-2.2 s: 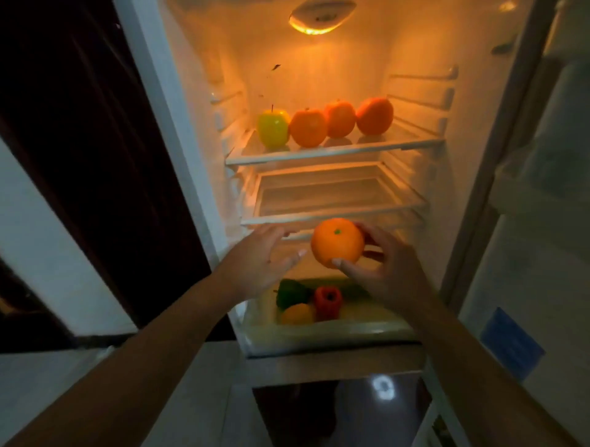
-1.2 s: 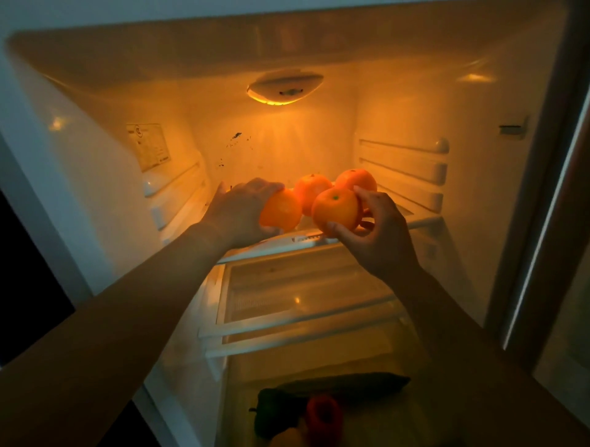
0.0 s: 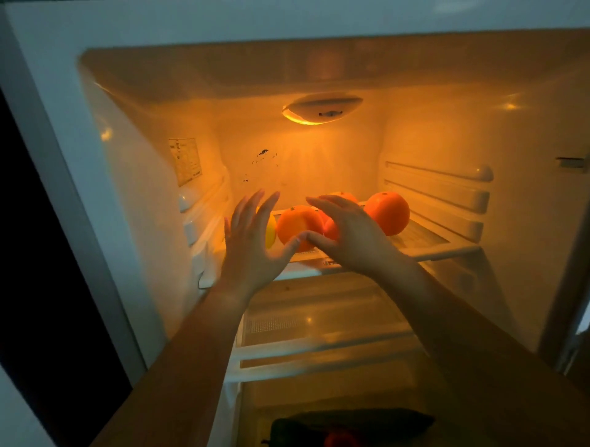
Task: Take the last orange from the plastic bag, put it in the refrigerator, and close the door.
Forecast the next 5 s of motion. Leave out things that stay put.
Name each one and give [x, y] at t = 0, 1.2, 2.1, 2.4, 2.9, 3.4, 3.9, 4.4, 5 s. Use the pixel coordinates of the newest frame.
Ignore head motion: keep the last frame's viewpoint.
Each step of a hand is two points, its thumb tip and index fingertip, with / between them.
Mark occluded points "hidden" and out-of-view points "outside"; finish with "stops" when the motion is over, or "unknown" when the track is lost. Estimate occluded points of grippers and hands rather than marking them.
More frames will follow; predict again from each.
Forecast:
small orange: [336, 228] [349, 227] stops
clear crisper drawer: [346, 419] [346, 419] outside outside [350, 440] [346, 429] [347, 431] [343, 415] [339, 408]
left hand: [301, 231]/[277, 191] [290, 241]/[287, 219] outside outside outside outside outside outside/[306, 426] outside/[299, 410]
right hand: [302, 233]/[307, 193] [353, 265]/[358, 238] outside outside outside/[363, 445] outside/[366, 437] outside/[374, 439] outside/[369, 412] outside/[362, 395]

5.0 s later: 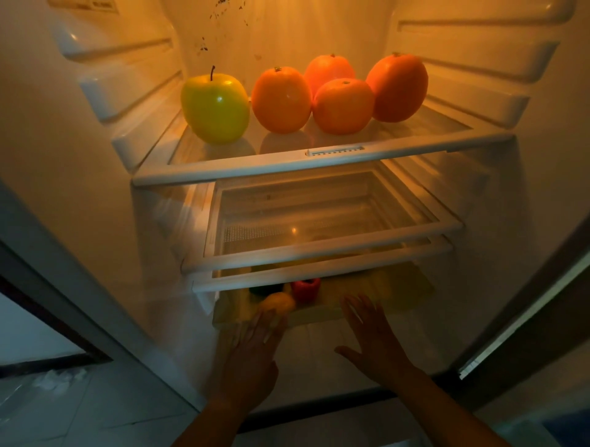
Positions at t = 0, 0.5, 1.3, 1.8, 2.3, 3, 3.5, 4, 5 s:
clear crisper drawer: [321, 309] [323, 310] [324, 375] [324, 375] [324, 375] [324, 375] [324, 375] hidden hidden
red refrigerator door: [553, 419] [553, 419] [553, 419] [553, 419] [553, 419] outside [576, 324] [423, 279] [354, 197]
left hand: [268, 392]/[280, 312] [280, 370]/[280, 316] outside unknown
right hand: [335, 346]/[343, 298] [337, 332]/[345, 310] outside unknown

